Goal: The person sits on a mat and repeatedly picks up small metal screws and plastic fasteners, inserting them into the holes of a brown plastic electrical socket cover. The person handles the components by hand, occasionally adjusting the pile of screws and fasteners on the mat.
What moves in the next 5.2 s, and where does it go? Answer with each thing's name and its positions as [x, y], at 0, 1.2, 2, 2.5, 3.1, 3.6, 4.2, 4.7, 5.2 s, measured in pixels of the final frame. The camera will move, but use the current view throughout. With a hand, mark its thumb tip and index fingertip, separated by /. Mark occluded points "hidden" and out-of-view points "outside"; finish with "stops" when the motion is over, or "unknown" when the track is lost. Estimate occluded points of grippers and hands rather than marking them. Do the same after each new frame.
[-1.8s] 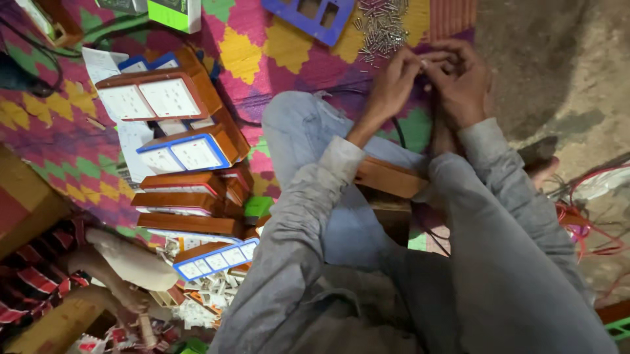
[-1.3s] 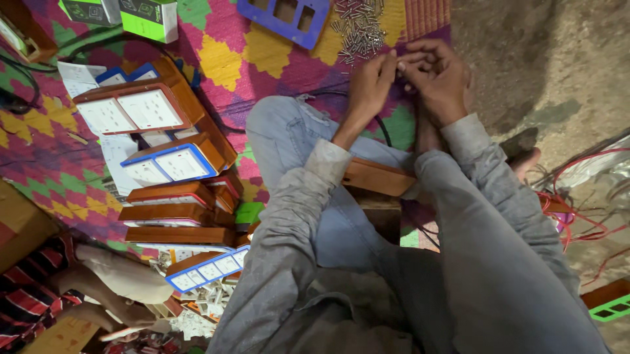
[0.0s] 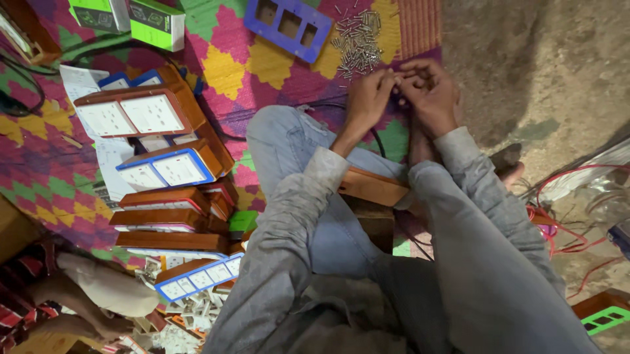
pile of small metal screws: [357, 47] [357, 47] [357, 47] [357, 47] [348, 53] [321, 48] hidden hidden [357, 56]
left hand: [393, 70]/[396, 77] [371, 55]/[373, 69] [333, 56]/[326, 59] [352, 54]/[350, 49] [336, 44]/[321, 47] [334, 55]/[304, 39] [347, 46]/[322, 21] [332, 57]/[330, 33] [360, 91]/[331, 42]
right hand: [399, 80]/[405, 68] [401, 78]/[408, 69] [392, 77]/[404, 67] [371, 75]/[369, 29] [356, 50]/[359, 32] [345, 62]/[338, 37] [338, 59]/[335, 24] [347, 70]/[337, 37] [368, 90]/[367, 32]

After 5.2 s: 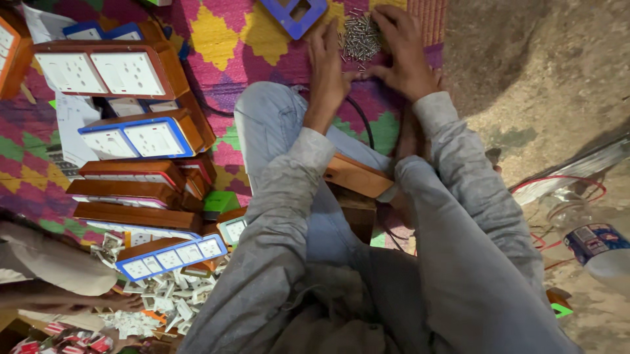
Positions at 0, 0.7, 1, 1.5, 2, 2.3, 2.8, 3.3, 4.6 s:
pile of small metal screws: [360, 37] [351, 33] [352, 36] [351, 37] [351, 33] [350, 34] [351, 35] [351, 35] [330, 28]
left hand: [356, 75]/[335, 18] [346, 55]/[345, 11] [343, 48]/[348, 12] [342, 50]/[345, 23] [344, 37]/[341, 16] [338, 39]/[346, 14] [338, 21]/[343, 17] [321, 31]/[319, 23] [320, 45]/[311, 2]
right hand: [365, 75]/[374, 13] [358, 62]/[365, 13] [362, 54]/[358, 13] [359, 50]/[351, 23] [362, 41]/[358, 19] [365, 34]/[359, 18] [386, 33]/[383, 25] [375, 53]/[363, 18] [338, 47]/[338, 8]

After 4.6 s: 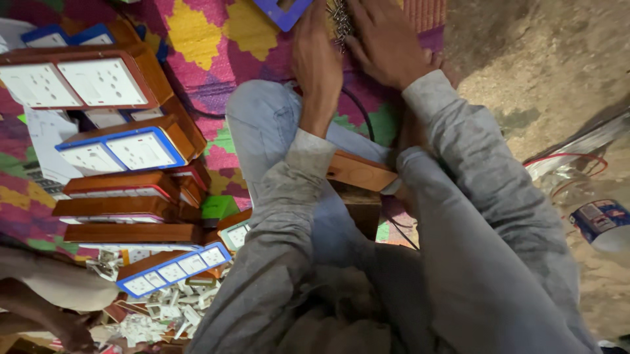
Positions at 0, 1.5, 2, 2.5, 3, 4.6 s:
pile of small metal screws: [340, 22] [360, 32] stops
right hand: [350, 42]/outside [433, 86]/[429, 85] [438, 88]/[435, 86] [440, 90]/[438, 86] [447, 58]/[451, 61] [461, 90]/[459, 84]

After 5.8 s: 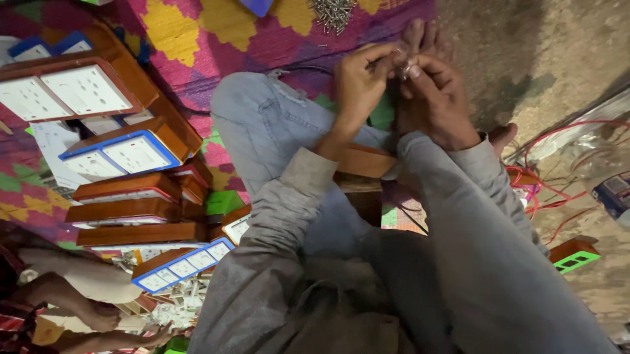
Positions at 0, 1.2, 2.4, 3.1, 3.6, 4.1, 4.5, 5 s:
small clear plastic screw packet: [404, 65] [396, 56] [408, 64] [370, 40] [378, 30] [363, 19] [359, 16] [364, 15]
left hand: [398, 54]/[398, 47] [399, 51]/[400, 52] [400, 47]/[404, 42] [383, 34]/[386, 38] [367, 24]/[381, 20] [357, 22]/[358, 9] [353, 19]/[356, 10] [360, 20]/[362, 8]
right hand: [412, 70]/[404, 67] [412, 59]/[404, 56] [422, 65]/[420, 27] [431, 54]/[429, 53] [411, 47]/[406, 35] [399, 31]/[405, 28] [406, 28]/[412, 23] [411, 28]/[418, 19]

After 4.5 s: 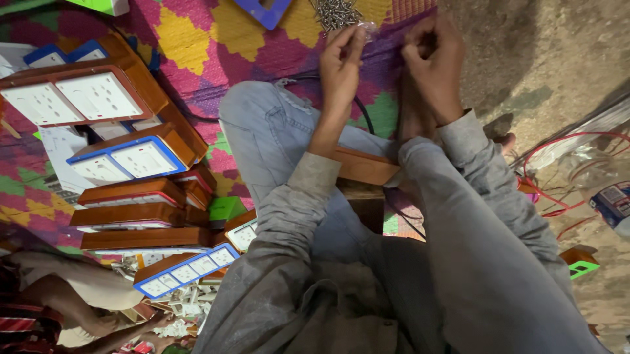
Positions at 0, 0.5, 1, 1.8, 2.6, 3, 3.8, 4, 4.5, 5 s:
small clear plastic screw packet: [366, 29] [371, 29] [389, 33] [401, 41] [401, 45] [398, 47] [402, 46] [403, 46] [405, 45] [418, 43]
left hand: [360, 33]/[363, 24] [367, 34]/[368, 22] [382, 34]/[385, 28] [389, 43]/[387, 38] [397, 49]/[394, 41] [392, 49]/[392, 43] [392, 46]/[392, 39] [396, 46]/[397, 35] [399, 52]/[402, 34] [411, 49]/[410, 39]
right hand: [411, 42]/[417, 38] [416, 42]/[423, 34] [424, 42]/[431, 34] [431, 38]/[427, 29] [414, 47]/[412, 40] [409, 50]/[408, 40] [407, 50]/[411, 41] [415, 49]/[416, 41] [421, 44]/[423, 41] [426, 36]/[428, 37]

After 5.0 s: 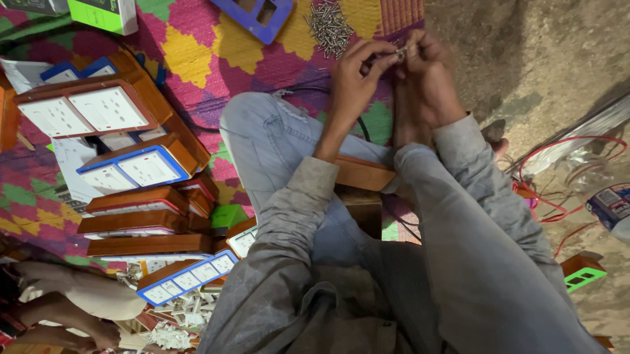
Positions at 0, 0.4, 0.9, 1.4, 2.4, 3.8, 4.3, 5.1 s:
small clear plastic screw packet: [400, 52] [393, 51] [394, 48] [520, 32] hidden hidden hidden hidden
left hand: [393, 57]/[391, 48] [388, 54]/[389, 46] [387, 52]/[385, 47] [379, 58]/[372, 51] [386, 55]/[383, 38] [382, 46]/[388, 60] [323, 31]/[341, 46] [341, 33]/[351, 48]
right hand: [407, 45]/[409, 46] [400, 52]/[400, 47] [407, 49]/[408, 48] [493, 35]/[518, 9] [407, 53]/[408, 45] [392, 56]/[399, 42] [357, 39]/[361, 25] [396, 47]/[404, 37]

